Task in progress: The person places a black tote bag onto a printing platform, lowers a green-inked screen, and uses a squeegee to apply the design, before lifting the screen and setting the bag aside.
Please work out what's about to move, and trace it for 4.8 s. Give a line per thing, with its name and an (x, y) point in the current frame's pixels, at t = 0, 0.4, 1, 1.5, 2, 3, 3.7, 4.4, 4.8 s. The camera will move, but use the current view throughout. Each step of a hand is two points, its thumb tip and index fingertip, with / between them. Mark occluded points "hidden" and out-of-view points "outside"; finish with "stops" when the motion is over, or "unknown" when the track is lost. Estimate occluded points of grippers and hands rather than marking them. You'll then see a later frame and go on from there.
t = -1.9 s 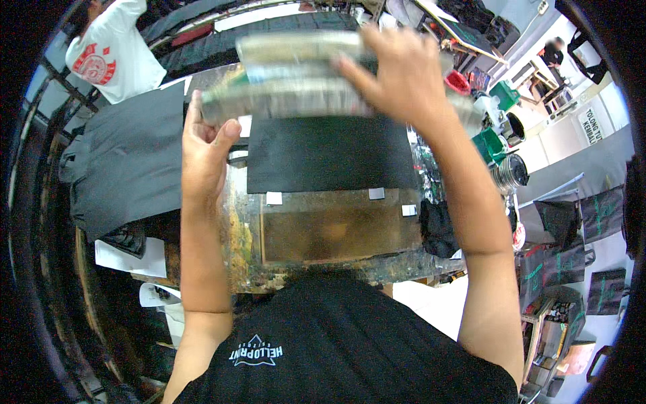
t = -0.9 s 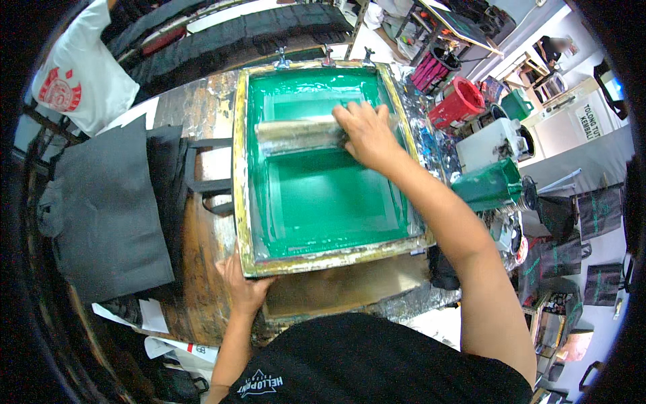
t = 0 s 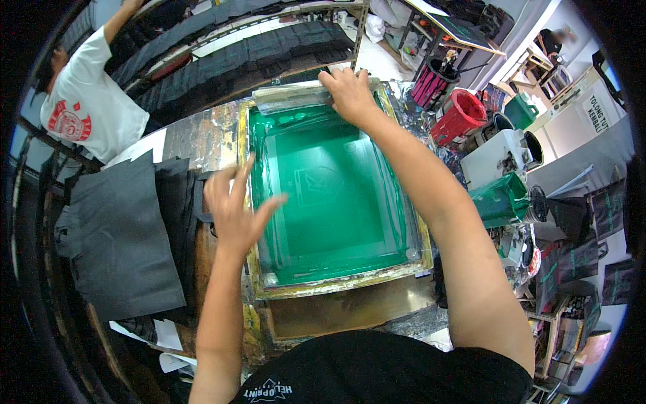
wooden screen frame with green ink: (331, 190) (331, 190) (331, 190) (331, 190) (332, 186) (328, 115) (328, 102) (316, 94) (305, 85)
wooden squeegee: (315, 98) (312, 103) (325, 174) (336, 261) (340, 265) (318, 65) (318, 52) (302, 52) (297, 41)
black tote bag: hidden hidden hidden hidden hidden (328, 188) (190, 217) (106, 264) (106, 264)
black tote bag: (119, 237) (119, 237) (119, 237) (119, 237) (119, 237) (119, 237) (119, 237) (119, 237) (132, 255)
left hand: (286, 201)/(249, 159) (304, 111)/(281, 105) (312, 184)/(287, 179) (326, 268)/(298, 264) (281, 292)/(249, 265) (268, 250)/(232, 228) (80, 237)/(76, 209) (125, 321)/(101, 322) (138, 297)/(130, 285)
right hand: (334, 92)/(322, 78) (331, 103)/(322, 93) (347, 172)/(337, 163) (362, 254)/(353, 245) (355, 272)/(343, 256) (302, 77)/(358, 39) (312, 62)/(361, 30) (344, 49)/(382, 10) (330, 55)/(367, 15)

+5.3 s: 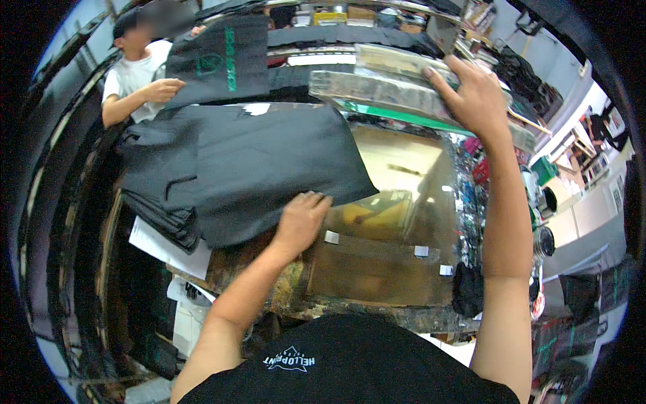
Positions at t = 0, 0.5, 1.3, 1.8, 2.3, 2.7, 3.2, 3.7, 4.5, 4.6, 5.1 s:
wooden screen frame with green ink: (419, 106) (421, 111) (422, 113) (418, 109) (419, 114) (395, 179) (393, 191) (390, 202) (392, 188) stops
wooden squeegee: (424, 69) (426, 79) (424, 86) (427, 82) (424, 83) (398, 198) (395, 231) (393, 148) (394, 127) (389, 122) (395, 132)
black tote bag: (273, 170) (365, 181) (392, 191) (390, 191) (402, 195) stops
left hand: (322, 211)/(327, 199) (395, 256)/(404, 222) (415, 280)/(419, 235) (404, 274)/(398, 228) (378, 211)/(347, 173) (340, 237)/(320, 202) (336, 262)/(310, 217) (333, 269)/(307, 224) (380, 149)/(369, 118) (386, 134)/(372, 109) (385, 136)/(367, 124)
right hand: (430, 73)/(450, 68) (423, 67)/(446, 81) (425, 72)/(448, 82) (428, 74)/(450, 72) (425, 85)/(447, 82) (417, 212)/(418, 185) (414, 239)/(411, 216) (408, 154)/(402, 135) (408, 131)/(402, 121) (409, 129)/(403, 120) (422, 148)/(419, 133)

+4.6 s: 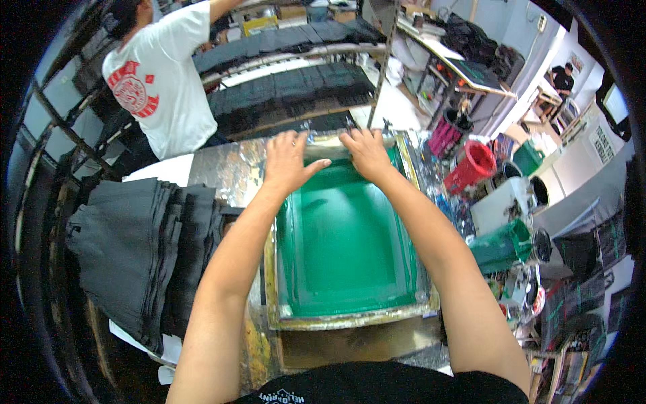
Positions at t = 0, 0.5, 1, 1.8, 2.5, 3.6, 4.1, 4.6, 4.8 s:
wooden screen frame with green ink: (345, 230) (345, 230) (345, 230) (351, 234) (357, 207) (338, 158) (336, 148) (339, 140) (340, 137)
wooden squeegee: (328, 146) (339, 155) (345, 232) (350, 307) (361, 177) (334, 102) (338, 96) (336, 92) (340, 87)
black tote bag: (353, 272) (353, 272) (353, 272) (353, 272) (353, 272) (176, 243) (79, 165) stops
black tote bag: (119, 252) (119, 252) (119, 252) (119, 252) (119, 252) (119, 252) (119, 252) (118, 250) (113, 239)
left hand: (326, 165)/(303, 137) (326, 165)/(302, 155) (327, 244)/(302, 235) (290, 321)/(262, 299) (254, 259)/(210, 228) (83, 224)/(84, 207) (117, 293)/(100, 278) (130, 304)/(125, 292) (113, 295)/(110, 284)
right hand: (355, 147)/(345, 136) (376, 164)/(369, 146) (388, 232)/(381, 219) (381, 311)/(378, 296) (378, 185)/(423, 139) (386, 109)/(427, 84) (407, 109)/(435, 80) (412, 102)/(433, 69) (402, 97)/(432, 74)

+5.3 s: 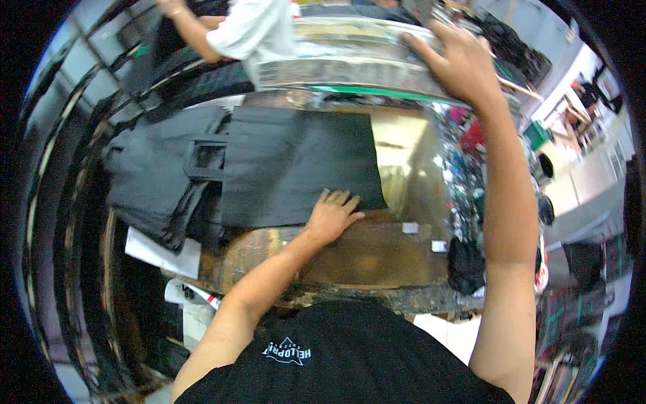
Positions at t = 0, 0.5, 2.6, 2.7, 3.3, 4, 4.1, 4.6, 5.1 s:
wooden screen frame with green ink: (378, 81) (398, 89) (371, 176) (372, 175) (374, 165) stops
wooden squeegee: (378, 40) (393, 58) (367, 106) (367, 104) (369, 103) (370, 163) (369, 181) (364, 220) (371, 212)
black tote bag: (298, 167) (374, 166) (175, 154) (175, 154) hidden hidden hidden hidden hidden
left hand: (356, 221)/(354, 196) (417, 245)/(413, 205) (318, 253)/(290, 217) (318, 253)/(290, 216) (359, 105)/(340, 87) (360, 169)/(336, 159) (360, 189)/(335, 178) (343, 241)/(324, 201) (313, 235)/(284, 202)
right hand: (410, 43)/(432, 30) (395, 32)/(426, 46) (391, 114)/(388, 93) (390, 113)/(387, 91) (391, 103)/(387, 95) (400, 164)/(398, 158) (402, 184)/(399, 178) (398, 229)/(394, 210) (400, 222)/(398, 197)

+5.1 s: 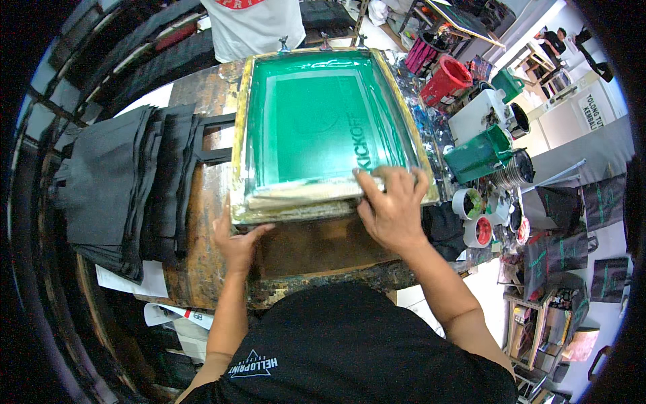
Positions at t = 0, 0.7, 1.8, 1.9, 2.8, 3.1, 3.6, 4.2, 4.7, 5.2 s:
wooden screen frame with green ink: (323, 131) (340, 57) (327, 39) (330, 50) (323, 48) (321, 50) (321, 42) (320, 35) (324, 38) (318, 64)
wooden squeegee: (328, 193) (336, 3) outside (312, 2) outside (315, 4) outside (295, 5) (278, 9) (319, 16)
black tote bag: (106, 182) (106, 182) hidden hidden (87, 194) (84, 198) (188, 174) (297, 133) (328, 140) (324, 144)
left hand: (269, 225)/(230, 196) (260, 191)/(236, 166) (64, 188)/(59, 182) (73, 196)/(60, 197) (119, 241)/(113, 234) (115, 252)/(109, 235) (286, 178)/(283, 170) (351, 214)/(341, 165) (381, 224)/(370, 174) (286, 151)/(249, 115)
right hand: (364, 198)/(357, 171) outside outside outside outside (374, 2)/outside outside outside outside (346, 19)/(383, 2)

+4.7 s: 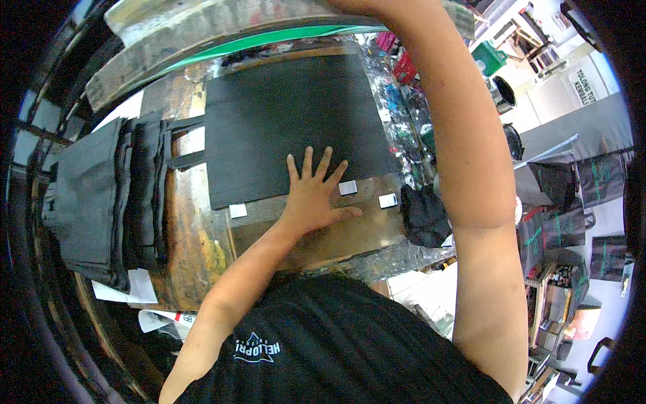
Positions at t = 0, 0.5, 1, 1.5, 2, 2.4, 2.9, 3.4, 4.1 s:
wooden screen frame with green ink: (273, 25) (269, 53) (286, 116) stops
wooden squeegee: (202, 8) (248, 5) (290, 151) (290, 170) (286, 94) (278, 45) (277, 40) (278, 50) (288, 112)
black tote bag: (295, 129) (281, 137) hidden hidden hidden hidden hidden hidden hidden
left hand: (358, 213)/(343, 161) (239, 150)/(204, 117) (255, 217)/(210, 190) (261, 225)/(211, 196) (261, 232)/(216, 202) (259, 234)/(217, 204) (234, 180)/(196, 141) (261, 56)/(238, 54) (269, 125)/(243, 120)
right hand: outside (272, 2)/outside (326, 161)/(322, 126) (327, 180)/(323, 145) (314, 107)/(308, 74) (297, 56)/(294, 28) (297, 47)/(294, 23) (316, 52)/(309, 36) (337, 112)/(329, 95)

